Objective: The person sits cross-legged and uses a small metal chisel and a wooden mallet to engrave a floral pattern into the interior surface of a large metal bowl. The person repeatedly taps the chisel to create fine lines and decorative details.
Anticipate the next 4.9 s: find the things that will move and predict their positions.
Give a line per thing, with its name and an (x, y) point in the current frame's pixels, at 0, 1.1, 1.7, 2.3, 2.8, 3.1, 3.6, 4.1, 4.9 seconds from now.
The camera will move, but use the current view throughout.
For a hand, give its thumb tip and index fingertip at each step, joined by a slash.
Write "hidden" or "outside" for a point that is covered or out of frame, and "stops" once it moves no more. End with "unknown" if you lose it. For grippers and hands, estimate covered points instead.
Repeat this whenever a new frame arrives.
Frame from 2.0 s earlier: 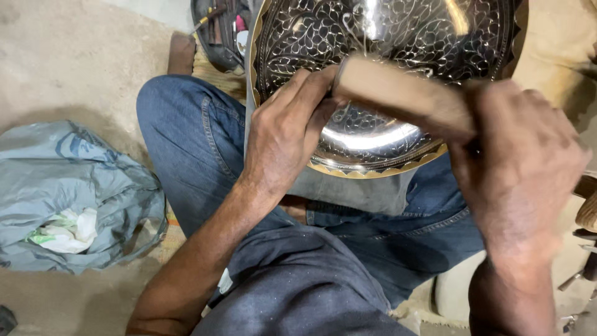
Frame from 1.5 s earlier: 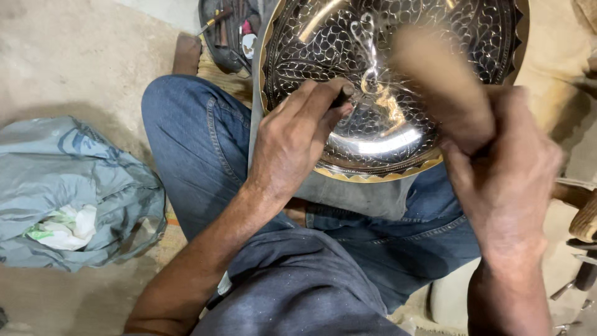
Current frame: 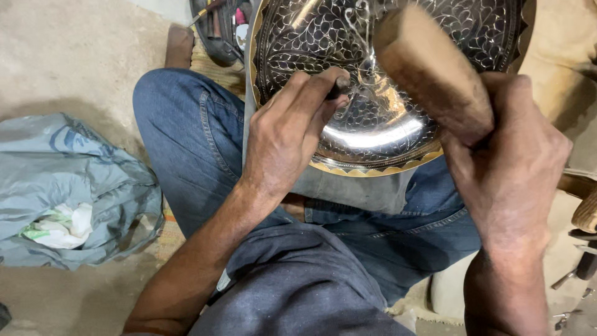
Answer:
wooden mallet stick: (438, 79) (412, 102) (453, 79) (468, 70) (411, 100) (410, 107) (414, 101) (428, 92) (426, 88)
right hand: (454, 122)/(479, 102) (457, 127)/(481, 119) (459, 116)/(479, 107) (458, 120)/(491, 98) (453, 130)/(478, 119) (452, 129)/(470, 113) (451, 124)/(476, 97) (464, 122)/(493, 97) (464, 135)/(489, 108)

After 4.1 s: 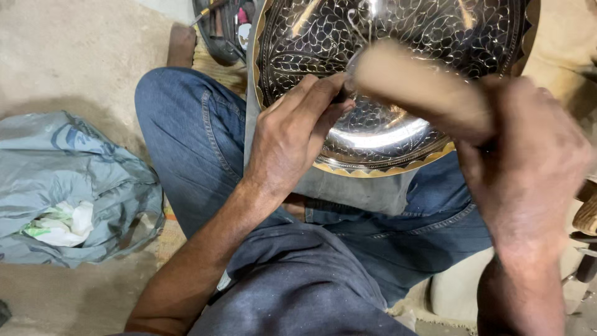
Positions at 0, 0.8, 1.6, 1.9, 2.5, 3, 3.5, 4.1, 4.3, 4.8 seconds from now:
large engraved metal bowl: (391, 50) (391, 50) (391, 50) (391, 50) (391, 50) (391, 50) (391, 50) (384, 62) (383, 60) (376, 53)
wooden mallet stick: (429, 93) (427, 89) (414, 110) (447, 88) (408, 108) (417, 106) (413, 106) (533, 117) (464, 148) (525, 102)
small metal chisel: (346, 88) (348, 88) (345, 88) (344, 89) (340, 91) (336, 93) (302, 95) (250, 98) (236, 90) (270, 104)
left hand: (346, 111)/(342, 82) (345, 107)/(343, 80) (339, 107)/(339, 78) (342, 110)/(341, 82) (340, 107)/(338, 78) (341, 106)/(338, 77) (341, 104)/(337, 77) (281, 95)/(265, 75) (260, 95)/(240, 74) (293, 111)/(280, 86)
right hand: (465, 124)/(493, 99) (465, 136)/(489, 109) (456, 130)/(481, 109) (465, 132)/(486, 117) (455, 130)/(476, 120) (468, 132)/(489, 124) (465, 130)/(487, 119) (455, 144)/(507, 125) (417, 165)/(466, 149) (461, 118)/(499, 109)

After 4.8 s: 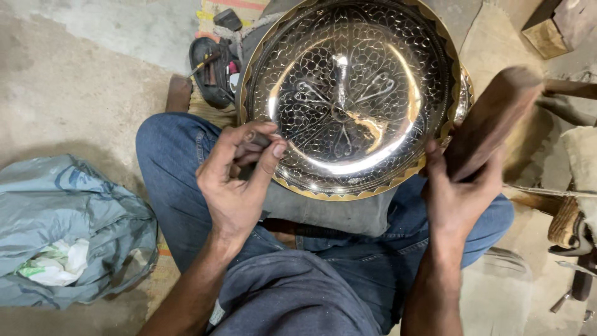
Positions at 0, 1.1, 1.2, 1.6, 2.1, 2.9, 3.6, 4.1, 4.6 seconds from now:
large engraved metal bowl: (350, 93) (334, 96) (334, 95) (331, 95) (329, 95) (390, 126) (340, 104) (331, 100) (330, 94)
wooden mallet stick: (485, 129) (440, 154) (437, 154) (432, 155) (432, 152) (538, 233) (482, 142) (455, 155) (413, 166)
small metal chisel: (258, 140) (291, 137) (287, 136) (333, 146) (331, 150) (198, 139) (222, 132) (336, 142) (319, 139)
left hand: (280, 145)/(268, 124) (307, 147)/(303, 125) (304, 146)/(298, 124) (339, 165)/(338, 142) (332, 167)/(333, 142) (219, 124)/(200, 109) (233, 124)/(223, 100) (341, 158)/(331, 140) (328, 156)/(321, 139)
right hand: (433, 145)/(464, 136) (396, 170)/(415, 160) (395, 171)/(415, 158) (390, 173)/(421, 150) (391, 172)/(419, 147) (469, 174)/(517, 162) (427, 154)/(453, 134) (407, 167)/(434, 148) (375, 185)/(406, 167)

